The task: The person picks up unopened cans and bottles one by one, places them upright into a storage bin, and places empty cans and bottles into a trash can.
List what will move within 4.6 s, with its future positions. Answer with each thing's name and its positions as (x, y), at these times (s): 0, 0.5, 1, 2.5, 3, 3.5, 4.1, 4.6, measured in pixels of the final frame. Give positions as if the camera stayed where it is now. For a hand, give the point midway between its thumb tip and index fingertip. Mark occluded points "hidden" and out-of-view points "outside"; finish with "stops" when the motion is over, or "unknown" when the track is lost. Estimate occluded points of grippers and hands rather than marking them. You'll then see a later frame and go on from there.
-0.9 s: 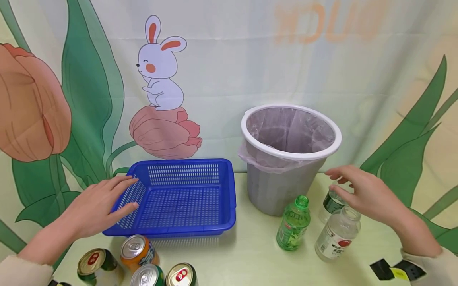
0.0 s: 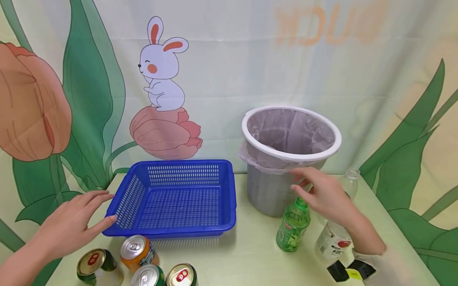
left hand: (124, 200) (118, 206) (111, 218) (120, 241) (122, 247) (122, 250) (123, 254) (123, 254)
right hand: (279, 176) (258, 178) (247, 183) (233, 188) (229, 189) (227, 189) (225, 191) (224, 193)

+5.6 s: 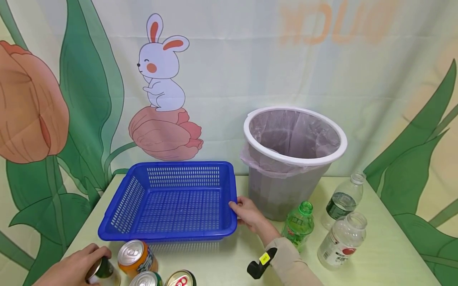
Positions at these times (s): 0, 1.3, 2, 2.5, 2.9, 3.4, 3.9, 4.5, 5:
green and white can with gold top: (104, 273) (98, 269) (92, 264) (87, 254) (87, 240) (100, 221) (115, 210) (126, 201) (133, 197)
left hand: (120, 259) (112, 255) (104, 249) (100, 241) (99, 229) (112, 212) (126, 202) (136, 193) (143, 189)

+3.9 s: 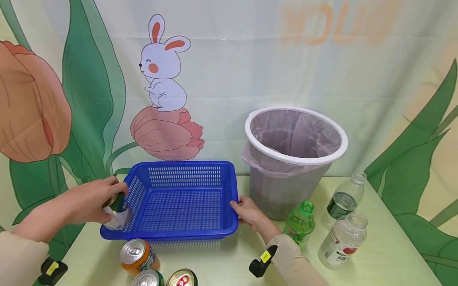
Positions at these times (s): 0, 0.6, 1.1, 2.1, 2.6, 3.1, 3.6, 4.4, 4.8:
green and white can with gold top: (117, 209) (127, 200) (135, 196) (141, 195) (142, 195) (146, 198) (148, 200) stops
left hand: (128, 201) (137, 193) (145, 189) (150, 185) (152, 186) (156, 187) stops

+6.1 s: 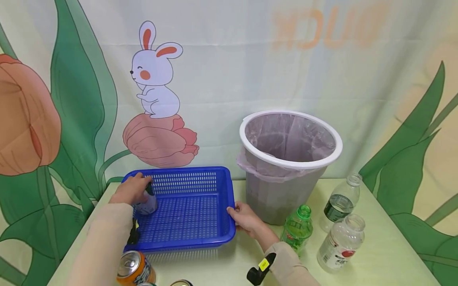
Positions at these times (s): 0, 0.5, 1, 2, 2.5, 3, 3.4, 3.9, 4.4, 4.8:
left hand: (154, 185) (155, 183) (156, 181) (156, 180) (155, 180) (156, 180) (158, 180) (162, 184) (164, 194) (161, 206)

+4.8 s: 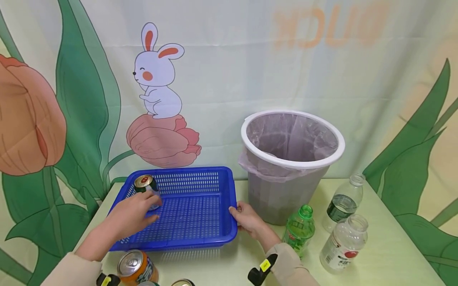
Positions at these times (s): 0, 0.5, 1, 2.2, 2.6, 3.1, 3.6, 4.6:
left hand: (163, 206) (160, 217) (158, 229) (152, 254) (150, 257) (146, 261) (145, 263) (149, 264)

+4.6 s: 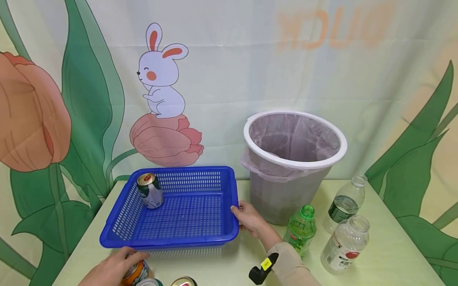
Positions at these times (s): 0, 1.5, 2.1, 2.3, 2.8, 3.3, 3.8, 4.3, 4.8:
orange soda can: (137, 271) (137, 272) (133, 272) (130, 271) (125, 270) (123, 261) (123, 248) (126, 237) (130, 226)
left hand: (151, 262) (149, 265) (146, 263) (143, 263) (139, 260) (132, 251) (133, 238) (135, 227) (139, 217)

